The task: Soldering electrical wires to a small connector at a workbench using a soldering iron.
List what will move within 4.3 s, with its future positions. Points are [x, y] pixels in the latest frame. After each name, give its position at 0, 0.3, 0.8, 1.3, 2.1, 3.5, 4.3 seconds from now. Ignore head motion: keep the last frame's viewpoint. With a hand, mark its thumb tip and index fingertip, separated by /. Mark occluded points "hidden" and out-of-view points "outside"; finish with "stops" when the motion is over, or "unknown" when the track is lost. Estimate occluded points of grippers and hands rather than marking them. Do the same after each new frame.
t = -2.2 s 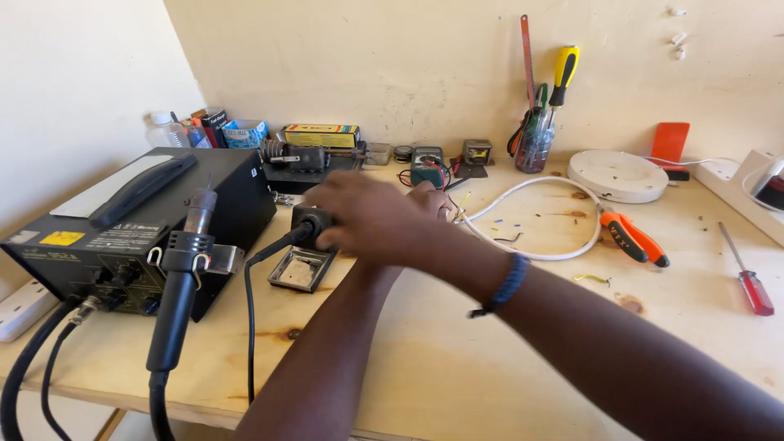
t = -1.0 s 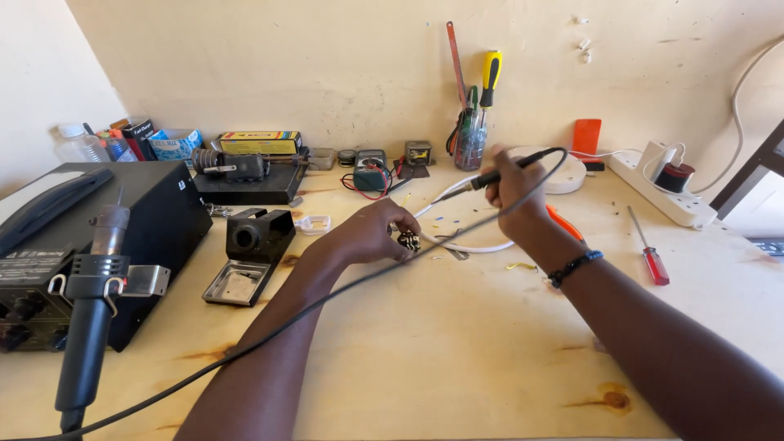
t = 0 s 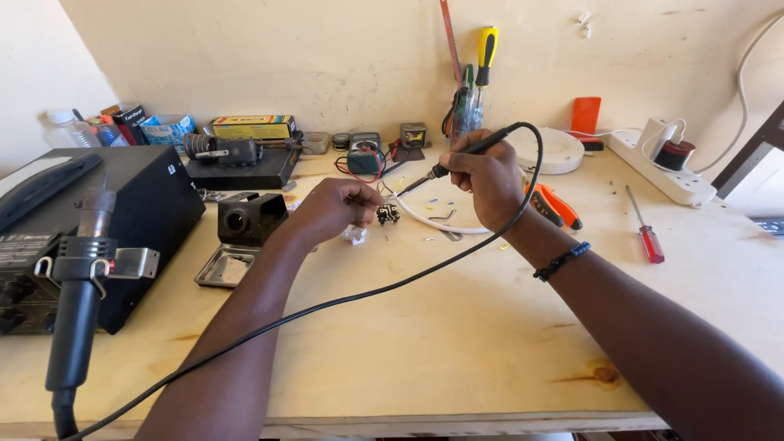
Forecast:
black soldering iron: [450, 165] [447, 172] [445, 174] [441, 179] stops
left hand: [370, 214]/[376, 204] [371, 231]/[378, 225] [371, 227]/[380, 219] stops
right hand: [443, 156]/[451, 150] [440, 166]/[446, 156] [437, 167]/[444, 163] [434, 168]/[441, 167] stops

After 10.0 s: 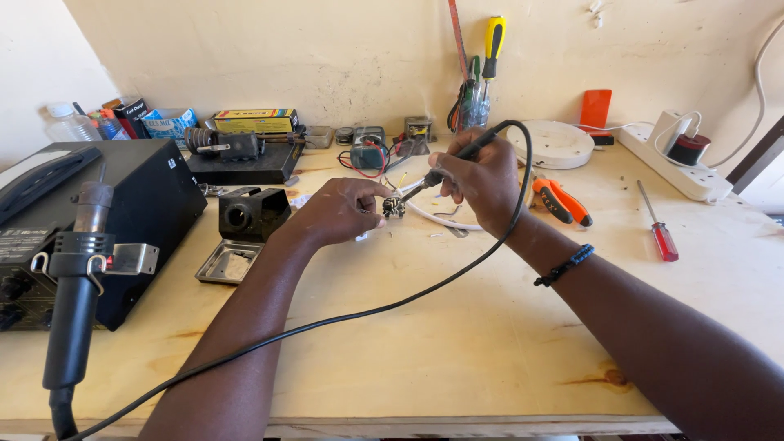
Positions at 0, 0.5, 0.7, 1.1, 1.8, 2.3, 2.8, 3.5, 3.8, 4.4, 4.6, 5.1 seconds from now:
black soldering iron: [441, 172] [444, 172] [445, 173] [442, 175] [440, 176] [443, 173] [439, 176] [442, 173] [446, 170] [450, 167] stops
left hand: [380, 223]/[388, 200] [384, 223]/[393, 195] [388, 223]/[397, 193] [387, 224]/[397, 195] [390, 223]/[399, 196] [389, 221]/[396, 191] [389, 222]/[397, 193] [389, 220]/[396, 193] [386, 213]/[392, 205] [366, 191]/[380, 176] [367, 196]/[391, 182] [382, 208]/[389, 200]
right hand: [434, 157]/[444, 159] [437, 158]/[448, 158] [436, 159]/[446, 159] [432, 160]/[444, 163] [430, 163]/[441, 166] [435, 161]/[443, 161] [431, 165]/[439, 165] [436, 162]/[443, 161] [437, 157]/[447, 158] [443, 153]/[452, 154] [449, 148]/[457, 149] [451, 152]/[456, 154]

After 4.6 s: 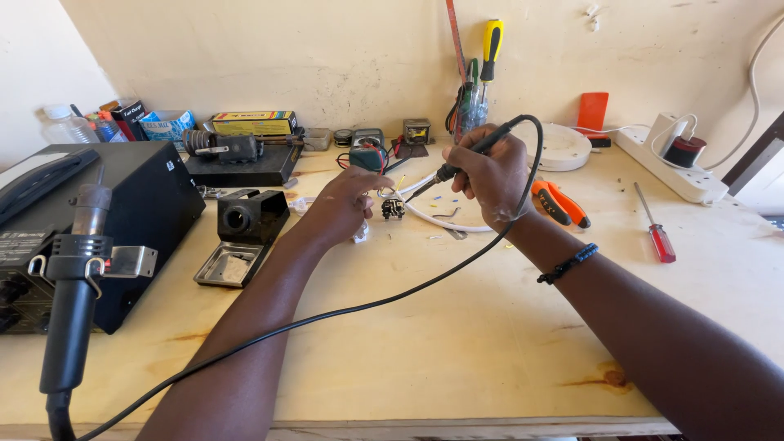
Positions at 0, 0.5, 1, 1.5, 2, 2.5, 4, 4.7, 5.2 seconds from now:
black soldering iron: [454, 165] [454, 166] [454, 167] [449, 172] [437, 142] [448, 144] [445, 148] [459, 164] [460, 178]
left hand: [366, 198]/[390, 184] [381, 210]/[388, 202] [372, 194]/[381, 185] [379, 189]/[386, 188] [395, 171]/[397, 166] [403, 189]/[408, 175] [387, 189]/[391, 182] [393, 204]/[385, 200] [390, 209]/[385, 204]
right hand: [448, 150]/[456, 151] [450, 154]/[455, 157] [448, 153]/[454, 157] [445, 157]/[452, 162] [435, 146]/[434, 133] [429, 174]/[428, 140] [444, 147]/[436, 141] [458, 153]/[459, 162] [458, 172]/[457, 175]

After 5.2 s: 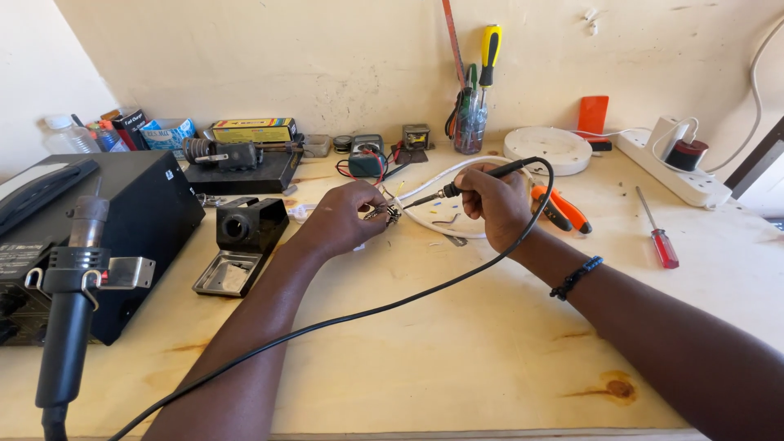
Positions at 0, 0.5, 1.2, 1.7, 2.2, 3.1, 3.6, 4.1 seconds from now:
left hand: [389, 217]/[384, 212] [391, 216]/[385, 213] [317, 204]/[318, 211] [355, 215]/[359, 216] [392, 244]/[392, 248] [391, 230]/[390, 232] [395, 244]/[389, 251] [377, 206]/[388, 196]

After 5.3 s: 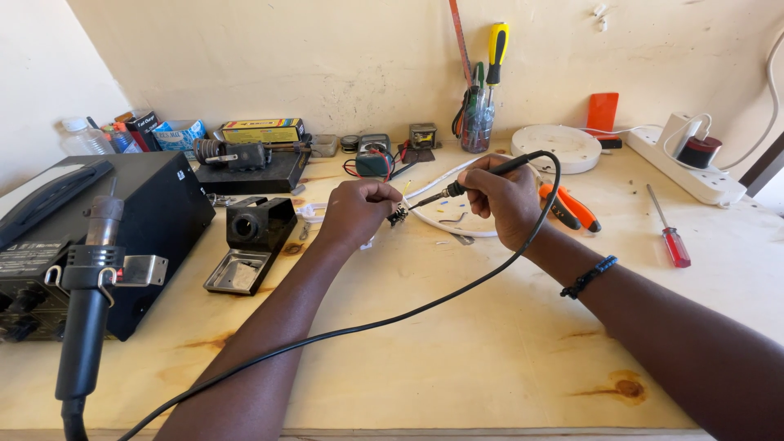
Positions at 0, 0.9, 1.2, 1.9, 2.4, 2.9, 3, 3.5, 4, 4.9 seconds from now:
left hand: [393, 207]/[401, 198] [400, 207]/[411, 201] [398, 190]/[407, 186] [378, 216]/[380, 216] [378, 228]/[380, 232] [382, 226]/[383, 232] [383, 229]/[381, 234] [392, 196]/[385, 198] [401, 194]/[395, 191] [397, 209]/[392, 208]
right hand: [462, 177]/[462, 178] [464, 178]/[462, 179] [468, 177]/[465, 177] [466, 177]/[464, 176] [464, 177]/[464, 176] [464, 178]/[462, 177] [465, 177]/[463, 177] [466, 176]/[465, 177] [465, 174]/[464, 175] [459, 161]/[457, 162]

